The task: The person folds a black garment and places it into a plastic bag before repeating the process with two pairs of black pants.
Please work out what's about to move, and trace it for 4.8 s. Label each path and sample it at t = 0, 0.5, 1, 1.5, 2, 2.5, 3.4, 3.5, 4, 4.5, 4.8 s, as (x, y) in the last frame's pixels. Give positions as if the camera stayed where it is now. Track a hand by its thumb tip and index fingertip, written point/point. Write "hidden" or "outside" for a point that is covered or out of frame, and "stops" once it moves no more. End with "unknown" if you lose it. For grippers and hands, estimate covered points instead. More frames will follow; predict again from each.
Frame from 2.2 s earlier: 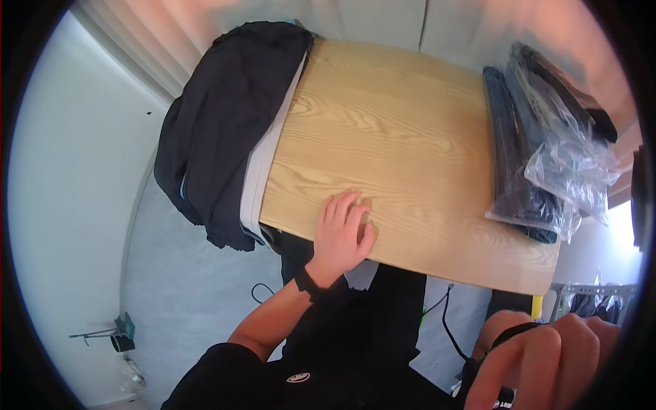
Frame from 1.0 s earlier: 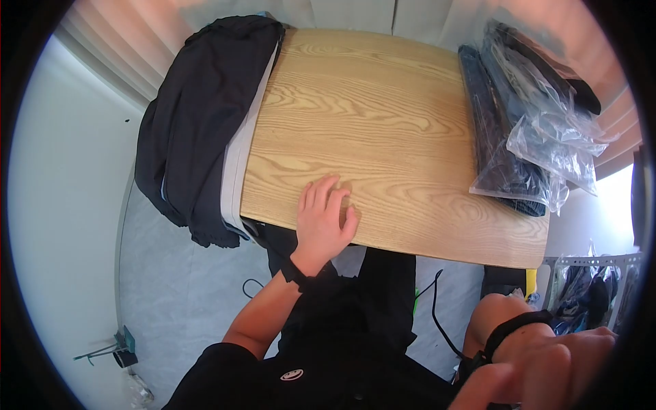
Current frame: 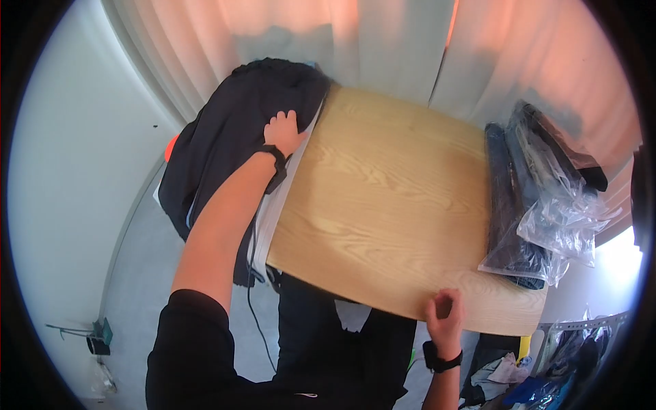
black pants: (238, 133) (273, 111) (391, 234) (326, 249) (285, 283) (265, 233) (255, 233) (268, 234) (342, 258) (353, 262) (400, 267)
left hand: (301, 133)/(291, 122) (355, 122)/(363, 125) (309, 282)/(310, 277) (263, 290)/(273, 294) (206, 306)/(208, 296) (118, 180)/(125, 176) (155, 184)/(149, 178) (162, 174)/(157, 166) (195, 183)/(195, 170) (184, 199)/(193, 213) (178, 222)/(183, 212)
right hand: (431, 304)/(440, 297) (437, 309)/(440, 306) (463, 293)/(473, 267) (472, 299)/(480, 280) (500, 295)/(508, 284) (488, 205)/(489, 198) (516, 257)/(518, 245) (535, 269)/(538, 259) (516, 289)/(527, 280) (510, 309)/(520, 299) (495, 317)/(513, 300)

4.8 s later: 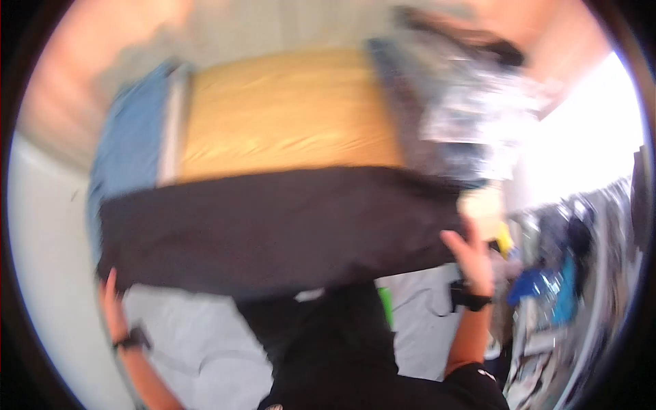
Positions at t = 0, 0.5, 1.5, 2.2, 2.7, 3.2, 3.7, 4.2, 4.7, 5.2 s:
black pants: (292, 231) (318, 238) (262, 262) (265, 228) (279, 232) (277, 226) (281, 228) (302, 234) (304, 233) (305, 239)
left hand: (111, 277)/(112, 265) (135, 292)/(150, 284) (177, 270)/(160, 258) (202, 265)/(210, 243) (220, 282)/(222, 279) (341, 306)/(335, 297) (343, 314)/(326, 294) (341, 329)/(335, 313) (361, 323)/(358, 308) (315, 356)/(319, 332)
right hand: (446, 237)/(461, 211) (455, 253)/(444, 229) (465, 191)/(484, 113) (345, 299)/(337, 278) (365, 292)/(366, 285) (374, 219)/(377, 207) (379, 215)/(381, 205) (402, 185)/(403, 177) (406, 203)/(402, 186) (420, 211)/(412, 180)

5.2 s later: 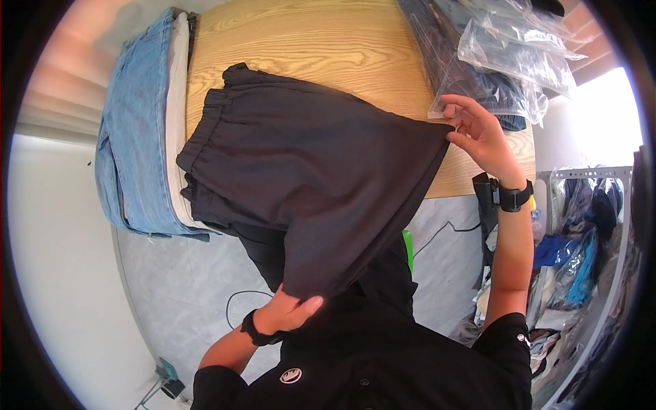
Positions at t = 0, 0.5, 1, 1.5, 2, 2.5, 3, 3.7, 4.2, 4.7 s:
black pants: (318, 162) (316, 154) (306, 153) (306, 152) (288, 101) (299, 96) (305, 93) (306, 97) (309, 99) (311, 97)
left hand: (325, 302)/(332, 273) (351, 280)/(343, 247) (280, 263)/(286, 239) (222, 144)/(223, 138) (187, 120)/(179, 98) (344, 191)/(343, 174) (357, 191)/(349, 171) (364, 187)/(367, 160) (368, 183)/(376, 166) (378, 184)/(385, 169)
right hand: (450, 137)/(442, 100) (444, 138)/(453, 115) (419, 123)/(432, 92) (417, 184)/(430, 143) (411, 141)/(421, 104) (394, 167)/(401, 140) (399, 161)/(401, 148) (407, 172)/(415, 177) (405, 180)/(412, 165) (410, 174)/(414, 171)

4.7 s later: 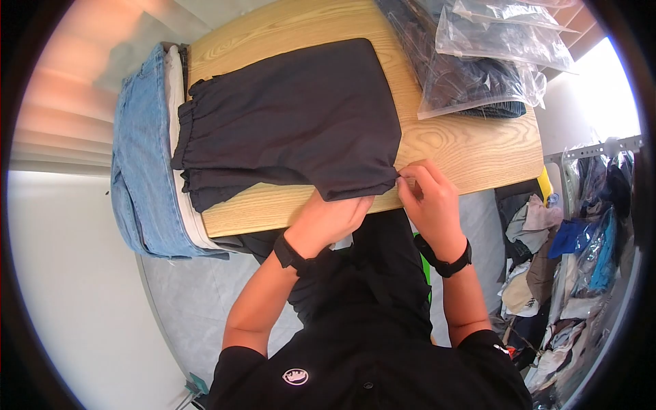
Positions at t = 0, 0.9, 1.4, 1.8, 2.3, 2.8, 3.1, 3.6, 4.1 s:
black pants: (295, 118) (283, 129) (269, 133) (266, 132) (257, 141) (270, 133) (259, 133) (249, 137) (203, 168)
left hand: (370, 195)/(376, 179) (310, 193)/(296, 181) (228, 204)/(214, 183) (217, 207)/(214, 189) (204, 208)/(201, 203) (253, 216)/(232, 176) (357, 212)/(355, 160) (324, 196)/(322, 159) (240, 230)/(208, 217)
right hand: (402, 181)/(406, 177) (410, 194)/(419, 201) (402, 204)/(419, 163) (383, 170)/(401, 131) (389, 176)/(408, 138) (404, 146)/(382, 140) (410, 148)/(381, 138) (401, 153)/(373, 143) (230, 131)/(237, 89)

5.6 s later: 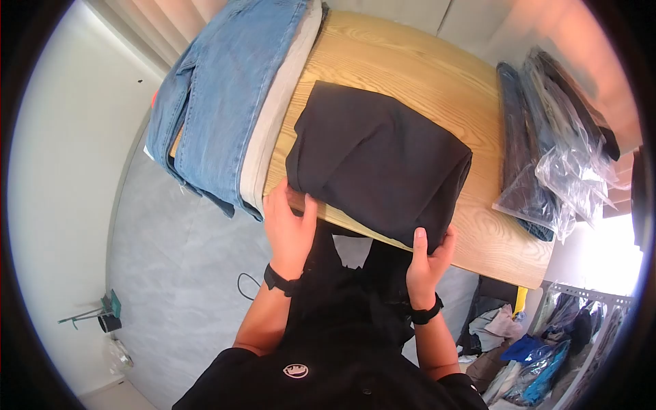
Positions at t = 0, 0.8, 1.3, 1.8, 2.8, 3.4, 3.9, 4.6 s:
black pants: (379, 162) (402, 190) (408, 192) (399, 246) (396, 182) (375, 144) (430, 213) (408, 211)
left hand: (307, 195)/(291, 181) (295, 217)/(295, 210) (344, 139)/(343, 110) (376, 247)/(389, 218) (266, 117)/(268, 97) (462, 280)/(476, 256) (278, 153)/(245, 130) (221, 98)/(225, 78)
right hand: (419, 230)/(435, 217) (457, 249)/(471, 228) (454, 243)/(466, 218) (469, 288)/(462, 275) (502, 201)/(509, 164) (508, 301)/(500, 215) (539, 313)/(544, 296) (554, 302)/(559, 285)

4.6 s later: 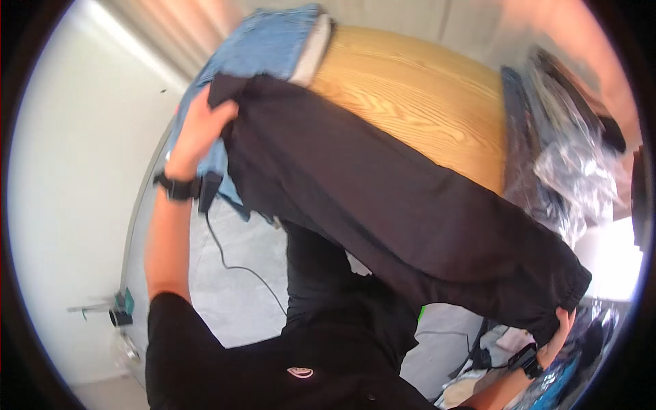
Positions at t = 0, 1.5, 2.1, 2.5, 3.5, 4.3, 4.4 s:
black pants: (395, 205) (361, 171) (341, 176) (359, 186) (353, 169) (386, 201) (392, 204)
left hand: (232, 107)/(237, 90) (215, 96)/(211, 90) (194, 82)/(202, 80) (204, 131)/(198, 128) (218, 92)/(202, 90) (274, 136)/(273, 115) (280, 140)/(278, 118)
right hand: (561, 308)/(567, 291) (522, 279)/(534, 263) (521, 271)/(546, 262) (522, 275)/(544, 259) (514, 255)/(531, 244) unknown

